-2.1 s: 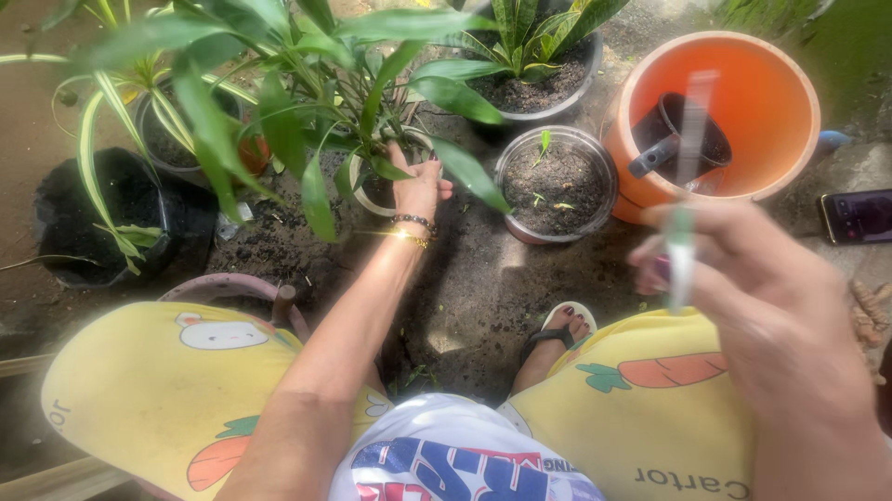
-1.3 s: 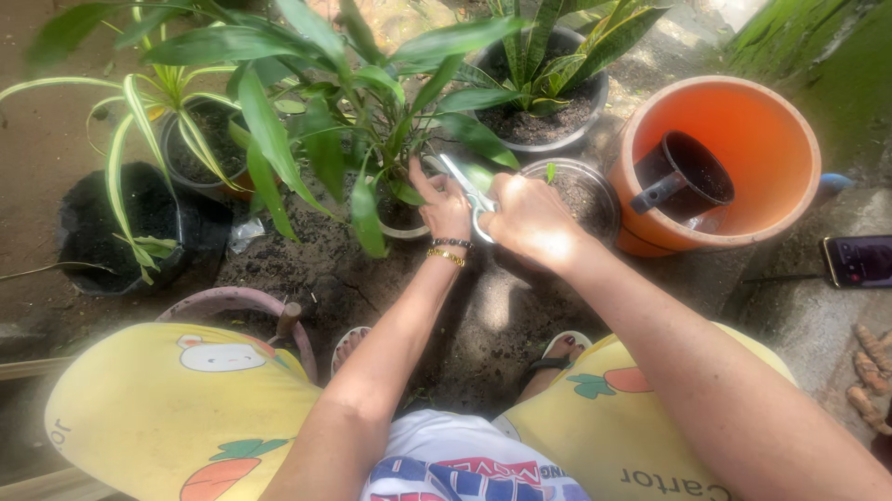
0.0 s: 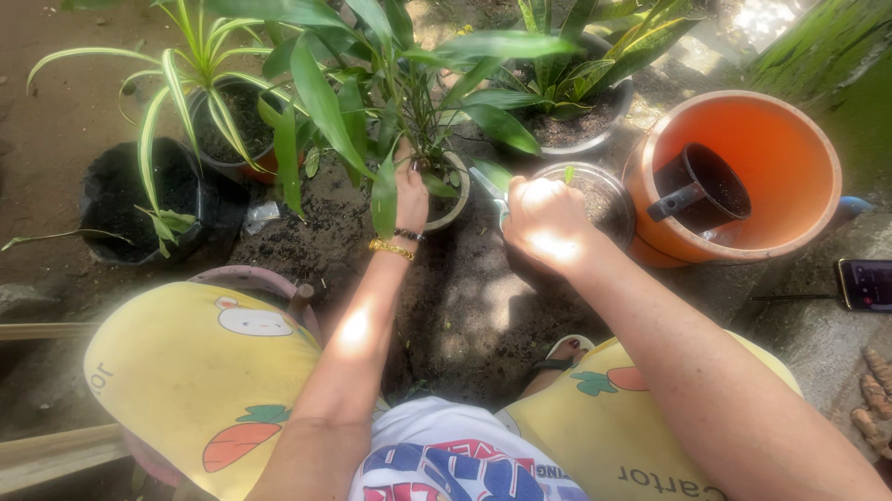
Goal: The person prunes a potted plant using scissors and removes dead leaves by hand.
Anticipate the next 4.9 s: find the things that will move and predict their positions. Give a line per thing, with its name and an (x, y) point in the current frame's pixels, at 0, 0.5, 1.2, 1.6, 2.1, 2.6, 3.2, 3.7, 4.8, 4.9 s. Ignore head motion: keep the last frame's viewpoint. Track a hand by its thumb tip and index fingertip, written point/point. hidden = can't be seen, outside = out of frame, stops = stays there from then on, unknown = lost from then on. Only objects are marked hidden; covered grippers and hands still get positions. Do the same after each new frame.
white-handled scissors: (495, 198) (495, 205) (456, 189) (457, 176) (450, 175) (481, 148) (542, 154) (555, 165) (495, 257) (497, 255)
tall leafy plant in a cream pot: (415, 150) (415, 150) (417, 149) (418, 148) (417, 150) (419, 154) (419, 154) (419, 154) (448, 148) (446, 152)
left hand: (414, 170)/(407, 148) (418, 146)/(419, 140) (411, 147)/(408, 145) (410, 153)/(409, 151) (414, 165)/(414, 163) (389, 152)/(382, 142) (318, 242)/(316, 241) (329, 212)/(313, 208) (446, 222)/(446, 226) (446, 224)/(446, 226)
right hand: (517, 210)/(523, 201) (512, 214)/(523, 205) (462, 195)/(461, 200) (466, 171)/(454, 183) (451, 170)/(446, 184) (491, 150)/(483, 158) (542, 158)/(573, 184) (561, 166)/(584, 188) (513, 270)/(531, 262) (510, 267)/(527, 258)

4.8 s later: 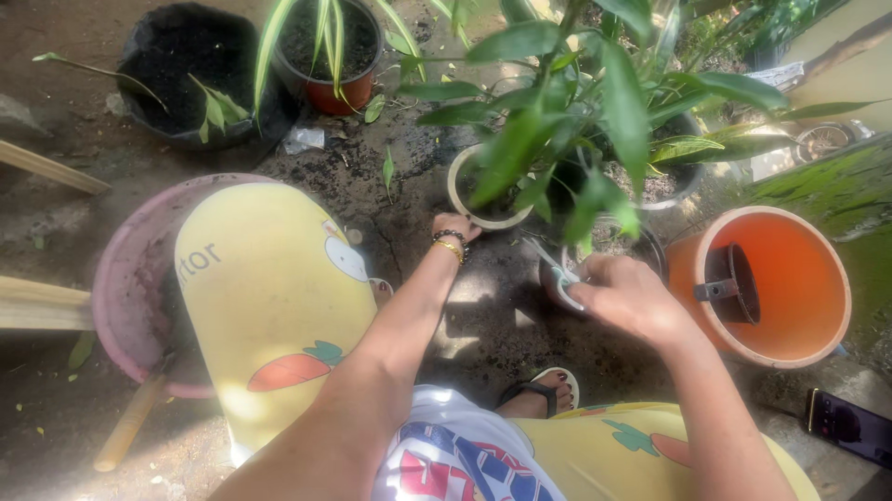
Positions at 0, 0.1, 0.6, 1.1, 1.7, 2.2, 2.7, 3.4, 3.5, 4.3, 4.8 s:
white-handled scissors: (557, 271) (558, 270) (578, 260) (553, 254) (533, 247) (516, 245) (510, 256) (657, 216) (642, 221) (521, 241) (506, 248)
tall leafy plant in a cream pot: (513, 150) (512, 154) (517, 154) (517, 150) (513, 151) (497, 157) (472, 154) (480, 158) (482, 157) (514, 155) (514, 155)
left hand: (472, 216)/(470, 219) (473, 217)/(472, 220) (471, 184)/(472, 194) (477, 184)/(470, 183) (431, 176)/(428, 169) (467, 218)/(469, 221) (417, 192)/(404, 178) (447, 204)/(443, 196) (444, 196)/(442, 188) (439, 98)/(441, 105) (510, 183)/(513, 186)
right hand: (576, 290)/(585, 289) (572, 286)/(581, 284) (584, 264)/(597, 277) (560, 257)/(556, 267) (531, 239)/(529, 247) (519, 253)/(518, 261) (517, 264)/(516, 272) (673, 225)/(653, 213) (651, 223)/(631, 215) (525, 232)/(515, 241) (514, 246)/(504, 251)

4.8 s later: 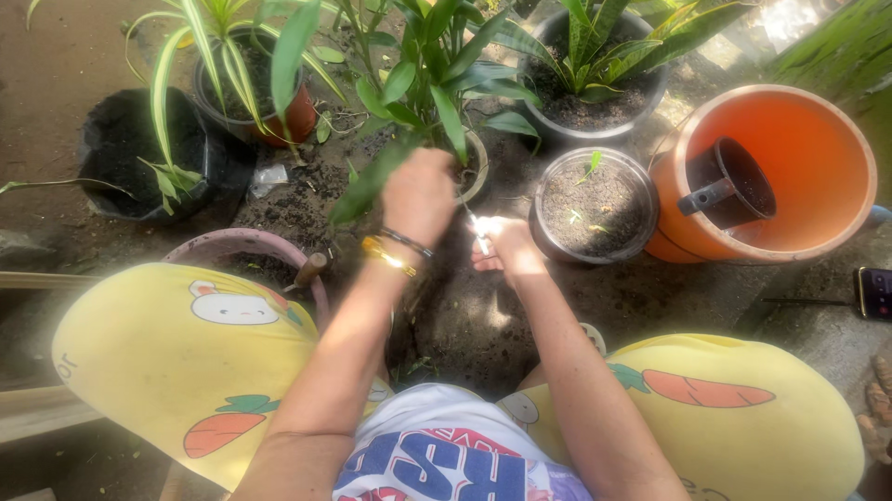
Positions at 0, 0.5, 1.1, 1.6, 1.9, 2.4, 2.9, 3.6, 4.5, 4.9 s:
white-handled scissors: (477, 230) (468, 211) (457, 210) (457, 209) (455, 211) (461, 209) (450, 211) (578, 216) (714, 115) (682, 141)
left hand: (439, 169)/(446, 170) (413, 162)/(413, 155) (401, 181)/(404, 180) (404, 184)/(409, 180) (411, 174)/(406, 183) (406, 181)/(406, 181) (395, 181)/(390, 182) (367, 142)/(358, 129) (444, 191)/(441, 200) (419, 188)/(423, 195)
right hand: (482, 225)/(476, 233) (465, 205)/(461, 217) (455, 202)/(450, 214) (457, 202)/(450, 213) (453, 207)/(450, 215) (463, 200)/(457, 213) (445, 202)/(443, 214) (578, 225)/(607, 216) (725, 132)/(709, 127) (697, 158)/(687, 151)

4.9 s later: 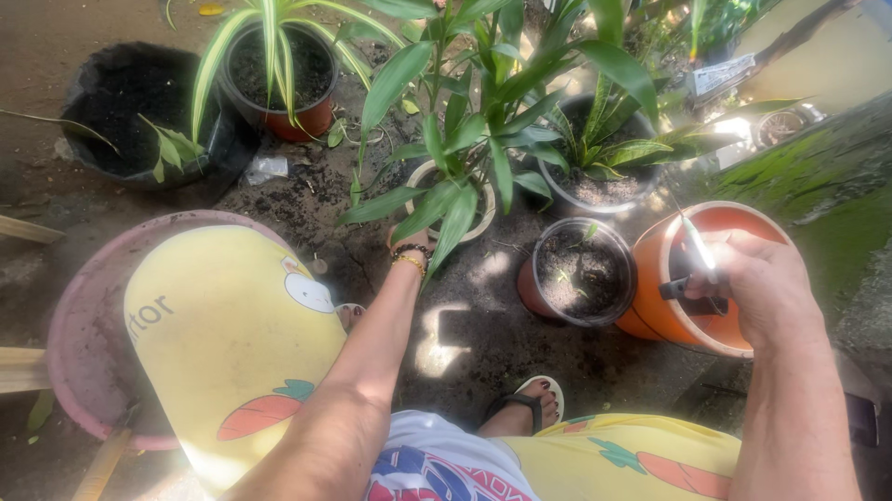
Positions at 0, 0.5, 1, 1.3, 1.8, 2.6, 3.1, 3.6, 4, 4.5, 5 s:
white-handled scissors: (694, 239) (675, 232) (681, 230) (670, 226) (677, 239) (679, 238) (672, 243) (675, 236) (669, 227) (671, 228) (669, 234)
tall leafy plant in a cream pot: (457, 160) (474, 174) (478, 173) (468, 171) (467, 179) (447, 173) (446, 177) (461, 174) (449, 163) (454, 170) (450, 171)
left hand: (425, 214)/(425, 221) (468, 252)/(467, 256) (441, 239)/(422, 235) (452, 251)/(447, 254) (448, 246)/(452, 254) (413, 203)/(391, 203) (442, 249)/(432, 250) (413, 213)/(408, 220) (412, 190)/(399, 199) (410, 261)/(404, 256) (437, 226)/(433, 228)
right hand: (705, 257)/(696, 249) (695, 254)/(683, 246) (688, 243)/(678, 235) (678, 231)/(669, 238) (680, 246)/(672, 253) (686, 245)/(677, 256) (677, 250)/(671, 263) (682, 242)/(673, 251) (674, 234)/(667, 245) (676, 225)/(668, 239) (674, 237)/(667, 249)

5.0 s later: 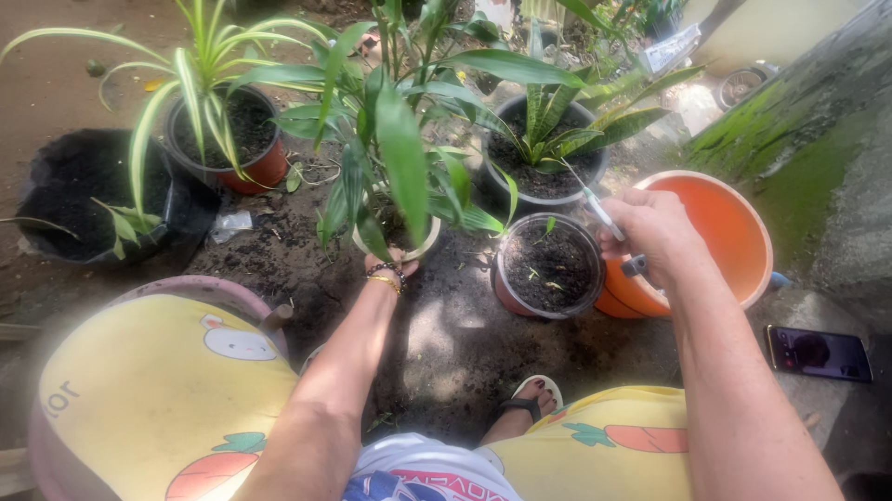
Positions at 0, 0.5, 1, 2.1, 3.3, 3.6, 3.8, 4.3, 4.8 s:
white-handled scissors: (596, 206) (593, 204) (578, 203) (482, 198) (466, 191) (447, 185) (454, 185) (493, 202) (525, 225)
left hand: (400, 240)/(398, 243) (389, 242)/(390, 241) (332, 269)/(324, 256) (433, 163)/(435, 160) (419, 179)/(419, 154) (416, 179)/(411, 153) (417, 179)/(412, 153) (387, 227)/(397, 223) (321, 175)/(312, 177)
right hand: (601, 207)/(599, 221) (599, 209)/(596, 219) (587, 210)/(585, 220) (494, 198)/(490, 211) (479, 177)/(472, 198) (467, 182)/(453, 182) (457, 189)/(455, 193) (510, 195)/(509, 214) (537, 232)/(530, 229)

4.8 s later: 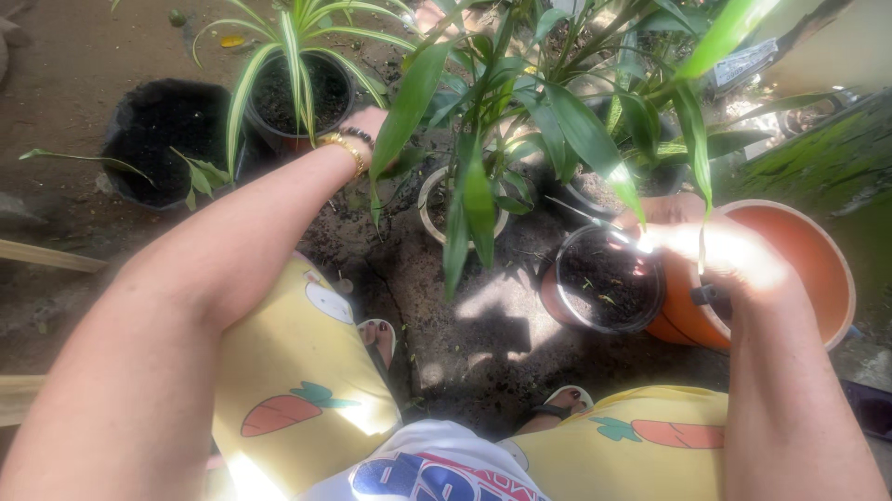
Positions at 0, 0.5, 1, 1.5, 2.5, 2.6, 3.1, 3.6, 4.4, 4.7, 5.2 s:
white-handled scissors: (613, 230) (647, 238) (663, 202) (718, 178) (749, 139) (747, 144) (750, 157) (733, 166) (715, 173) (713, 174) (639, 213)
tall leafy plant in a cream pot: (470, 167) (470, 167) (470, 167) (470, 167) (470, 167) (470, 167) (470, 167) (467, 165) (492, 165) stops
left hand: (392, 147)/(382, 147) (381, 196)/(379, 174) (412, 223)/(403, 206) (445, 69)/(457, 57) (464, 235)/(447, 220) (483, 233)/(468, 220) (433, 274)/(426, 271) (420, 226)/(434, 223) (487, 235)/(495, 242) (493, 250)/(488, 259) (500, 202)/(508, 205)
right hand: (629, 239)/(613, 234) (646, 233)/(648, 248) (665, 214)/(675, 224) (706, 181)/(692, 185) (757, 139)/(747, 143) (752, 141)/(743, 145) (754, 154)/(740, 158) (734, 163)/(723, 166) (719, 168)/(713, 172) (724, 172)/(712, 172) (636, 205)/(626, 210)

